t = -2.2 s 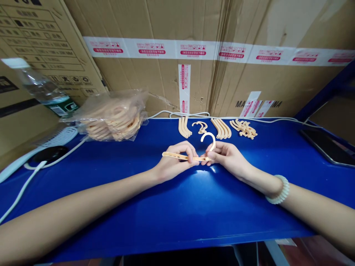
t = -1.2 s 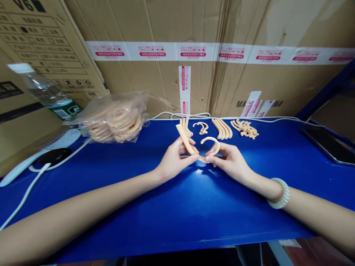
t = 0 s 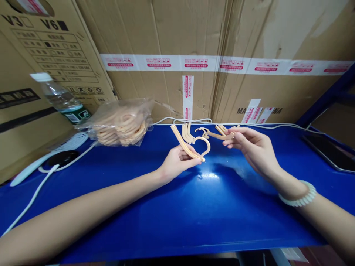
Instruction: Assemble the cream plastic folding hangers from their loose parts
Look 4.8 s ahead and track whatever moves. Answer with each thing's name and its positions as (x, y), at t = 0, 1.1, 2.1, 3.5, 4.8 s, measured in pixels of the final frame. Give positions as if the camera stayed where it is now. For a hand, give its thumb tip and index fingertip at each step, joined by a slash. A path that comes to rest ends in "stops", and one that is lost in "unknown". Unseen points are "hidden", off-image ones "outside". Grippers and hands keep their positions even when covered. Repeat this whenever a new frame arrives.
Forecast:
cream plastic hanger arm: (183, 144) (186, 148) (190, 153) (195, 155) (197, 149)
cream plastic hanger hook: (207, 144) (207, 152) (207, 151) (209, 143) (209, 138)
cream plastic hanger arm: (220, 137) (226, 149) (221, 151) (225, 156) (228, 149)
left hand: (203, 162)/(195, 154) (205, 170)/(197, 159) (205, 173)/(201, 166) (181, 153)/(183, 155) (181, 153)/(186, 149)
right hand: (233, 132)/(228, 132) (210, 167)/(212, 161) (206, 172)/(208, 166) (238, 156)/(240, 156) (222, 188)/(204, 159)

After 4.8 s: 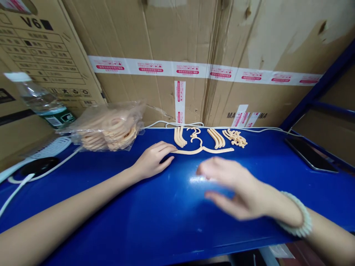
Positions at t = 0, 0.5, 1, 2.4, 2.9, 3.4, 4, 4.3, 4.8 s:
cream plastic hanger arm: (176, 138) (176, 138) (176, 138) (176, 138) (176, 138) (176, 138) (173, 136) (169, 138) (161, 139)
left hand: (172, 156)/(177, 152) (172, 158)/(177, 153) (172, 157)/(178, 153) (172, 156)/(176, 156) (172, 155)/(176, 154) (176, 161)/(180, 143) (171, 151)/(178, 145) (162, 149)/(175, 146) (167, 147)/(171, 148)

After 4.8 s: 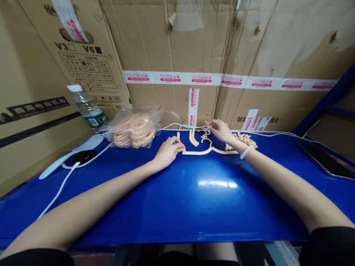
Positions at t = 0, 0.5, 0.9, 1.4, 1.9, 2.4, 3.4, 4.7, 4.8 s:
cream plastic hanger arm: (179, 140) (207, 144) (205, 148) (194, 155) (195, 159) (196, 158) (194, 149) (191, 149) (191, 149)
cream plastic hanger hook: (209, 129) (219, 140) (225, 141) (222, 149) (218, 151) (220, 152) (216, 148) (206, 153) (206, 154)
cream plastic hanger arm: (225, 141) (225, 141) (225, 141) (225, 141) (225, 141) (225, 141) (223, 140) (223, 151) (225, 152)
left hand: (182, 147)/(184, 149) (204, 159)/(208, 159) (205, 165)/(201, 143) (205, 165)/(199, 166) (206, 168)/(202, 174) (209, 169)/(204, 164) (207, 164)/(200, 158) (206, 167)/(200, 161) (206, 167)/(200, 161)
right hand: (208, 127)/(208, 128) (223, 146)/(221, 143) (219, 154)/(223, 152) (214, 162)/(214, 162) (213, 163)/(214, 164) (211, 164)/(214, 164) (226, 148)/(222, 149) (210, 167)/(211, 162) (210, 167)/(211, 162)

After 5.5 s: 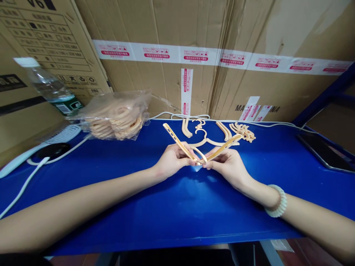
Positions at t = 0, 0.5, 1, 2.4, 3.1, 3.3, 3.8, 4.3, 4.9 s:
cream plastic hanger arm: (179, 143) (176, 146) (171, 137) (193, 151) stops
cream plastic hanger hook: (200, 153) (190, 146) (195, 130) (211, 136) stops
cream plastic hanger arm: (222, 149) (220, 152) (214, 150) (224, 150) (223, 148) stops
left hand: (199, 164)/(192, 156) (200, 162)/(192, 156) (191, 147)/(186, 145) (180, 150)/(182, 152) (180, 149)/(181, 151) (180, 149)/(181, 151) (179, 147)/(181, 149) (178, 146)/(180, 147) (177, 143)/(181, 143)
right hand: (201, 166)/(204, 159) (199, 162)/(202, 157) (225, 149)/(224, 144) (234, 149)/(236, 144) (233, 149)/(235, 147) (233, 147)/(233, 145) (236, 147)/(233, 143) stops

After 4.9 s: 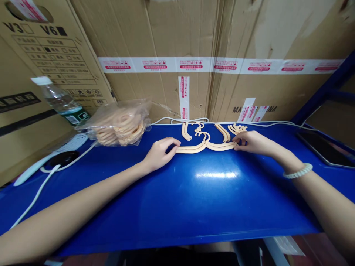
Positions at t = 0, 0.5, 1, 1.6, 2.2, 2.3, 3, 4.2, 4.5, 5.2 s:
cream plastic hanger arm: (183, 132) (183, 132) (185, 132) (182, 132) (193, 146) (191, 146) (184, 151) (185, 153) (188, 148) (183, 148)
cream plastic hanger hook: (199, 127) (199, 127) (201, 126) (206, 121) (214, 131) (212, 134) (221, 136) (216, 142) (210, 147) (198, 142)
left hand: (177, 146)/(180, 147) (174, 143)/(180, 142) (182, 138)/(188, 137) (183, 132)/(187, 134) (197, 153)/(193, 140) (196, 153)/(190, 135) (197, 155)/(191, 154) (199, 158)/(193, 155) (202, 162)/(197, 155) (202, 160)/(194, 155)
right hand: (236, 148)/(233, 145) (236, 144)/(235, 143) (200, 128)/(200, 126) (205, 115)/(206, 115) (214, 137)/(211, 136) (214, 138)/(211, 137) (211, 148)/(210, 150) (204, 156)/(209, 157) (201, 162)/(204, 162) (226, 139)/(221, 141)

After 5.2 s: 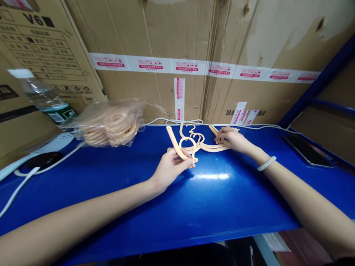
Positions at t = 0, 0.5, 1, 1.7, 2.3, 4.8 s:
cream plastic hanger arm: (177, 149) (175, 147) (175, 149) (179, 150) (168, 140) (185, 158)
cream plastic hanger hook: (192, 143) (189, 143) (187, 152) (193, 150) (189, 131) (206, 141)
cream plastic hanger arm: (215, 132) (216, 118) (215, 141) (210, 148) (212, 146) (222, 157)
left hand: (196, 161)/(188, 156) (195, 161)/(188, 155) (196, 162)/(189, 156) (198, 166)/(191, 157) (190, 152)/(181, 147) unknown
right hand: (219, 140)/(214, 142) (226, 120)/(223, 120) (202, 157)/(201, 152) (198, 169)/(198, 163) (210, 148)/(213, 144) (226, 140)/(227, 143)

